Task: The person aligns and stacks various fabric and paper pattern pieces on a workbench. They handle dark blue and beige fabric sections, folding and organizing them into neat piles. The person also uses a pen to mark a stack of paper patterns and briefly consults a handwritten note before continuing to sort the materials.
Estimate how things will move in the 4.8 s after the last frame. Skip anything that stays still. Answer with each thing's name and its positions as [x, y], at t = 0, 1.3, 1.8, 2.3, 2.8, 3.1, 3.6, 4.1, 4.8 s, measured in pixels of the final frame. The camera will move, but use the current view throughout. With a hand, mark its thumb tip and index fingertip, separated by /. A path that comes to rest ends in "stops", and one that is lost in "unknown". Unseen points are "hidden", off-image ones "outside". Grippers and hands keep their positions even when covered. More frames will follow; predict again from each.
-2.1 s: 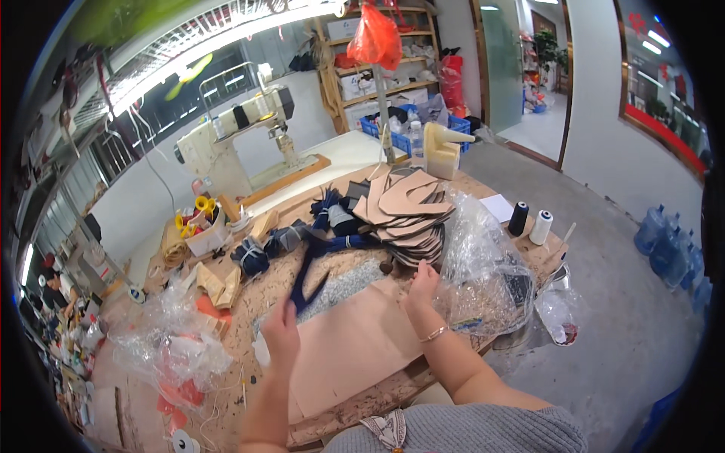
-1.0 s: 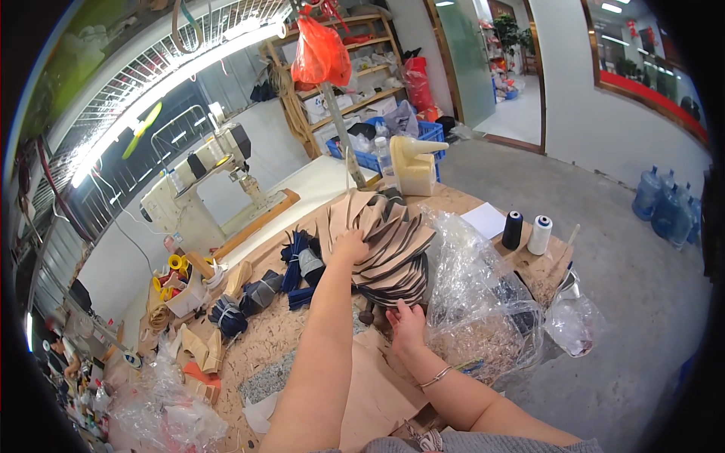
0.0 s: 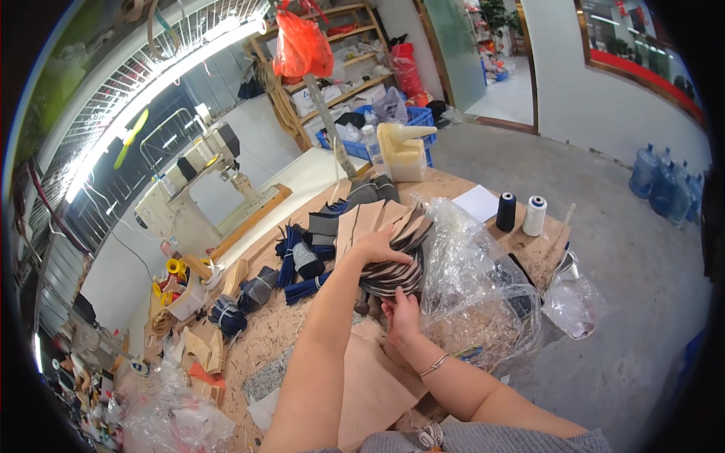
stack of beige-and-navy U-shaped fabric pieces: [379, 229] [332, 226] [376, 229] [306, 314] [316, 367] [312, 360] [345, 357] [315, 358] [264, 390]
left hand: [409, 263]/[389, 225] [331, 228]/[341, 228] [383, 249]/[379, 229] [293, 352]/[287, 322] [360, 413]/[317, 378] [372, 401]/[301, 348] [378, 394]/[314, 354] [366, 396]/[340, 363] [244, 404]/[252, 376]
right hand: [397, 288]/[395, 289] [383, 292]/[384, 297] [381, 291]/[381, 296] [357, 317]/[341, 301] [335, 353]/[341, 331] [354, 372]/[331, 356] [349, 391]/[341, 361] [335, 412]/[314, 357] [314, 313]/[312, 308]

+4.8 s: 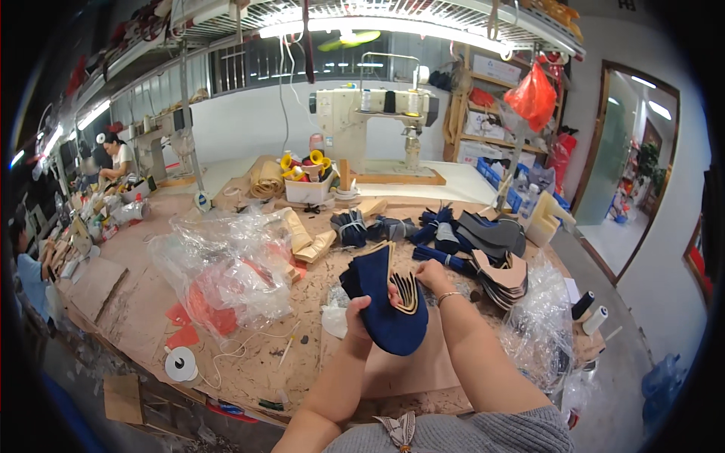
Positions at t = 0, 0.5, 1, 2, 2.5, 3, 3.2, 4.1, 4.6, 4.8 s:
stack of beige-and-navy U-shaped fabric pieces: [387, 300] [406, 299] [429, 339] [440, 351] [459, 257] [499, 261] [505, 262] [479, 299] [493, 311] [480, 295]
tied bundle of beige-and-navy U-shaped fabric pieces: [502, 277] [502, 277] [502, 277] [502, 277] [502, 277] [497, 287] [499, 287] [458, 313] [470, 332] [439, 325]
left hand: [368, 298]/[391, 283] [410, 317]/[417, 299] [421, 361]/[435, 336] [440, 315]/[446, 311] [473, 338]/[480, 307] [451, 352]/[456, 337] [454, 346]/[458, 329] [440, 324]/[429, 285] [448, 325]/[439, 288] [410, 301]/[417, 287]
right hand: [419, 279]/[419, 274] [421, 290]/[421, 287] [479, 302]/[478, 276] [432, 357]/[429, 309] [484, 289]/[493, 275] [516, 265]/[516, 274] [518, 265]/[514, 269] [449, 322]/[453, 300] [477, 321]/[471, 303] [479, 323]/[459, 318]

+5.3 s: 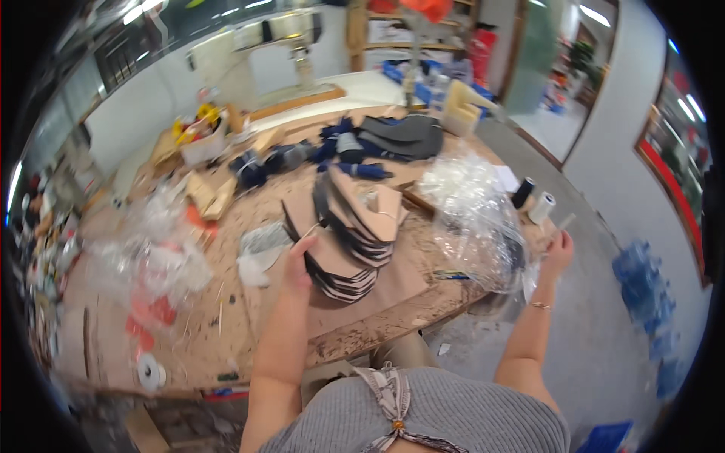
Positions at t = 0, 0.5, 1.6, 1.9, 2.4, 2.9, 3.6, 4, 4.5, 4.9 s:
stack of beige-and-navy U-shaped fabric pieces: [362, 215] [351, 225] stops
tied bundle of beige-and-navy U-shaped fabric pieces: [334, 266] [326, 285] stops
pen with blue cap: hidden [577, 233] [393, 228] [394, 228] [396, 227] [407, 242] [401, 246] [413, 241] [406, 246] [385, 261]
left hand: [313, 237]/[322, 229] [335, 248]/[335, 226] [348, 257]/[349, 248] unknown
right hand: [553, 237]/[558, 235] [574, 225]/[573, 229] [362, 234]/[374, 240] [363, 235]/[374, 240] [364, 234]/[375, 240] [370, 241]/[377, 246] [366, 247]/[376, 250] [376, 244]/[383, 250] [373, 249]/[381, 252] [349, 267]/[359, 268]

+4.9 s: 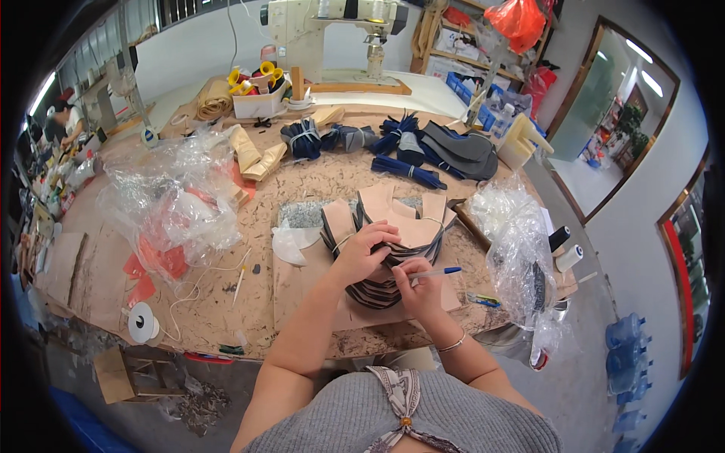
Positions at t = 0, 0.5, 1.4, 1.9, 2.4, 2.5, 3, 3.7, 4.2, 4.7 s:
tied bundle of beige-and-navy U-shaped fabric pieces: [372, 289] [372, 289] [372, 289] [372, 289] [372, 289] [372, 289] [372, 289] [372, 289] [375, 269] [352, 253]
pen with blue cap: [434, 272] [434, 273] [434, 299] [426, 299] [576, 305] [577, 307] [580, 312] hidden hidden [570, 292]
left hand: [387, 252]/[397, 241] [388, 250]/[398, 242] [389, 251]/[398, 242] [388, 250]/[398, 242] [353, 236]/[345, 219] [341, 243]/[322, 223] [320, 266]/[316, 247] [324, 271]/[315, 250] [344, 269]/[332, 250] [328, 271]/[322, 248]
right hand: [397, 268]/[406, 272] [397, 273]/[405, 277] [396, 295]/[405, 297] [392, 295]/[401, 297] [561, 286]/[552, 286] [584, 295]/[581, 296] [572, 305]/[575, 307] [566, 289]/[566, 292] [569, 295]/[572, 295] [566, 288]/[568, 292]

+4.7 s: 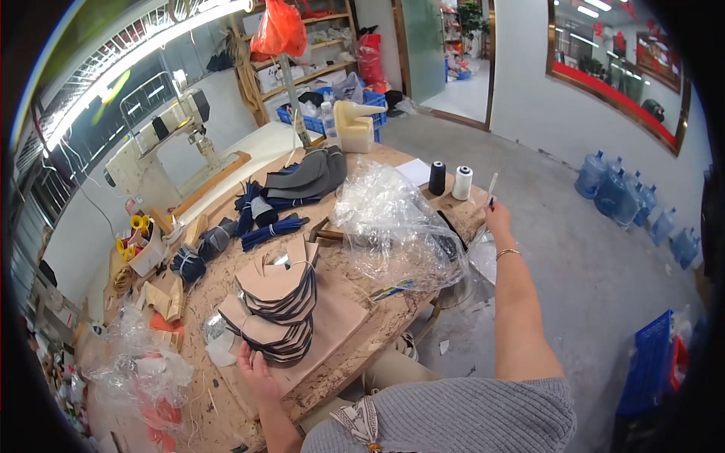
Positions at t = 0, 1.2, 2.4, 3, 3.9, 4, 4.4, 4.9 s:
stack of beige-and-navy U-shaped fabric pieces: [279, 281] [262, 298] [253, 121] [272, 151] stops
tied bundle of beige-and-navy U-shaped fabric pieces: [266, 331] [277, 340] [266, 141] [276, 165] stops
bundle of grey-and-navy fabric pieces: [304, 178] [304, 178] [304, 178] [304, 178] [305, 182] [295, 178] [275, 180] [264, 221]
left hand: [258, 355]/[245, 342] [253, 335]/[256, 322] [239, 135]/[244, 143] [292, 280]/[289, 273] [325, 295]/[322, 288] [322, 294]/[320, 287] [322, 289]/[322, 282] [325, 287]/[324, 279]
right hand: [483, 204]/[489, 205] [274, 310]/[259, 298] [283, 263]/[276, 275] [286, 264]/[284, 266] [311, 157]/[323, 154] [298, 155]/[306, 151] [275, 163]/[278, 159] [266, 234]/[256, 217]

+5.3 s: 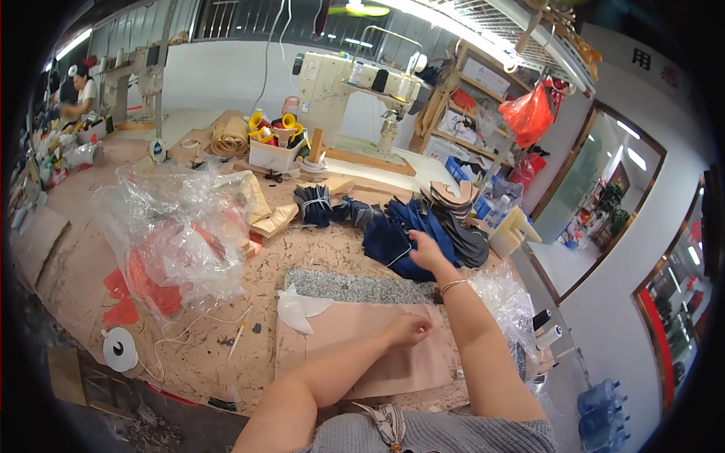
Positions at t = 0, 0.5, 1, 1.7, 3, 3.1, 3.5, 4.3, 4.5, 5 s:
bundle of grey-and-navy fabric pieces: [406, 238] [408, 240] [408, 235] [394, 309] [387, 316] [391, 316] [392, 318] [396, 320] [383, 321] [380, 315]
white paper pattern piece: [298, 309] [298, 309] [298, 309] [298, 309] [302, 308] [303, 308] [240, 132] hidden hidden hidden
crumpled clear plastic bag: [172, 232] [172, 232] [172, 232] [172, 232] [172, 232] [172, 232] [172, 232] [175, 239] [172, 248] [180, 244]
left hand: [427, 333]/[429, 327] [422, 334]/[425, 325] [384, 265]/[375, 255] [379, 322]/[377, 305] [298, 306]/[288, 275] [295, 302]/[282, 271] [222, 139]/[219, 136] [172, 222]/[171, 212] [177, 209]/[173, 216] [201, 267]/[195, 227]
right hand: [412, 247]/[411, 231] [384, 258]/[397, 230] [418, 217]/[433, 206] [401, 292]/[403, 288] [414, 317]/[414, 306] [417, 319]/[417, 307] [420, 321]/[424, 311] [423, 321]/[427, 314] [417, 321]/[422, 317] [522, 273]/[520, 271]

